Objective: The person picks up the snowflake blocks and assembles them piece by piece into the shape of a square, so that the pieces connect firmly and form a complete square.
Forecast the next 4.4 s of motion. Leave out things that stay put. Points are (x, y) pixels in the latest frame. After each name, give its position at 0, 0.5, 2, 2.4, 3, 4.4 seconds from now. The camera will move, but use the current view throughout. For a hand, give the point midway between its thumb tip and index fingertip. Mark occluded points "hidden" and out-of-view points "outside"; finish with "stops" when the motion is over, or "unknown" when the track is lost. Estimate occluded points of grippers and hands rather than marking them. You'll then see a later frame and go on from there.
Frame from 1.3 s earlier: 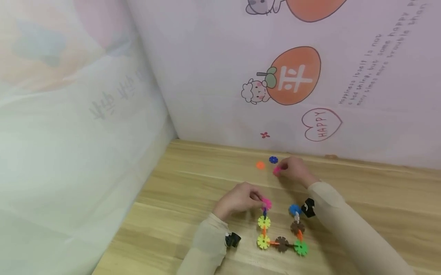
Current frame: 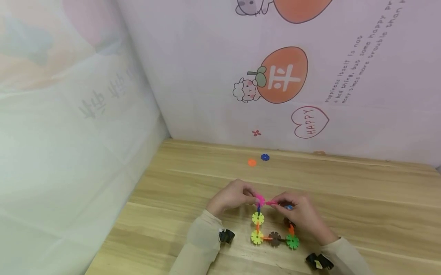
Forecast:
multicolored snowflake block frame: (275, 222) (275, 221) (273, 222) (273, 223) (271, 224) (261, 217)
pink snowflake block: (271, 203) (272, 203) (268, 202) (265, 202) (261, 202) (249, 199)
left hand: (264, 202) (263, 202) (262, 200) (265, 200) (266, 204) (255, 203)
right hand: (275, 206) (276, 205) (271, 205) (269, 206) (265, 206) (255, 164)

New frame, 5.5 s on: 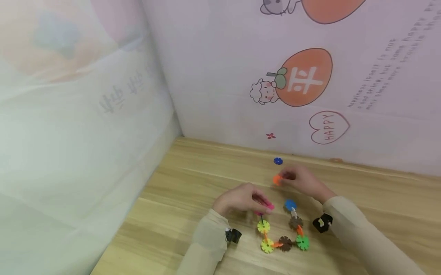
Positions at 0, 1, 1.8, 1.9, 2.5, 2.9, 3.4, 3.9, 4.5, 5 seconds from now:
multicolored snowflake block frame: (282, 226) (288, 231) (289, 233) (288, 232) (290, 232) (291, 232) (293, 234) (293, 233) (295, 235) (296, 238)
pink snowflake block: (270, 206) (277, 211) (277, 212) (277, 212) (279, 212) (278, 209) (279, 211) (280, 208) (281, 210) (279, 217)
orange snowflake block: (278, 180) (289, 212) (288, 213) (288, 213) (290, 212) (289, 211) (291, 214) stops
left hand: (276, 210) (283, 215) (285, 217) (284, 216) (286, 214) (285, 213) (288, 216) (288, 214) (290, 216) (290, 218)
right hand: (282, 181) (292, 212) (291, 214) (291, 214) (293, 213) (293, 213) (295, 214) (295, 214) (296, 215) (292, 211)

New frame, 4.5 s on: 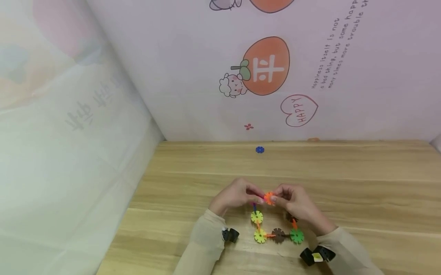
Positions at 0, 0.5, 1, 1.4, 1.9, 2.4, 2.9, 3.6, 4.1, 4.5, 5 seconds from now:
multicolored snowflake block frame: (275, 218) (276, 221) (274, 218) (272, 216) (269, 216) (267, 212) (265, 210) (267, 210) (269, 213) stops
pink snowflake block: (261, 197) (259, 203) (257, 204) (253, 203) (250, 203) (247, 203) (246, 202) (248, 204) (251, 203) stops
orange snowflake block: (269, 199) (268, 200) (264, 199) (259, 198) (256, 197) (254, 196) (252, 195) (255, 196) (257, 197) (258, 197) (260, 198)
dark blue snowflake block: (260, 150) (260, 150) (260, 150) (260, 150) (260, 150) (259, 150) (259, 149) (267, 156) (268, 173) (268, 190) (267, 192)
left hand: (269, 201) (269, 203) (269, 198) (265, 196) (261, 196) (258, 195) (256, 194) (259, 195) (262, 196) stops
right hand: (275, 199) (271, 197) (269, 197) (265, 192) (269, 159) (263, 150) (262, 152) (272, 158) (273, 174) (273, 191) (273, 194)

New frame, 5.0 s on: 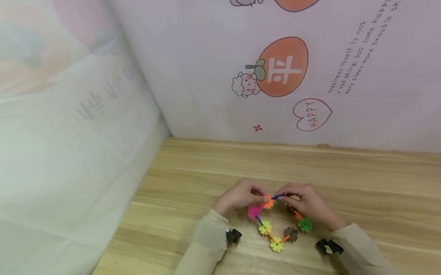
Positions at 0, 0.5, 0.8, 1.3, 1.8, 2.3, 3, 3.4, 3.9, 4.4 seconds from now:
right hand: (282, 199) (280, 200) (281, 200) (280, 202) (280, 203) (288, 199) (287, 207) (285, 204) (288, 197) (288, 196)

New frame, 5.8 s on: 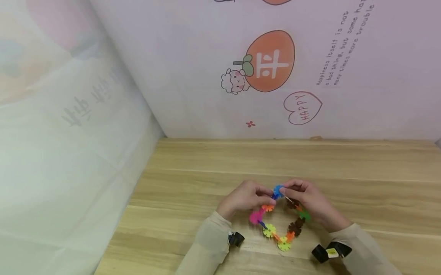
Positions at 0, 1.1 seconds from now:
pink snowflake block: (261, 212) (266, 222)
right hand: (284, 190) (270, 189)

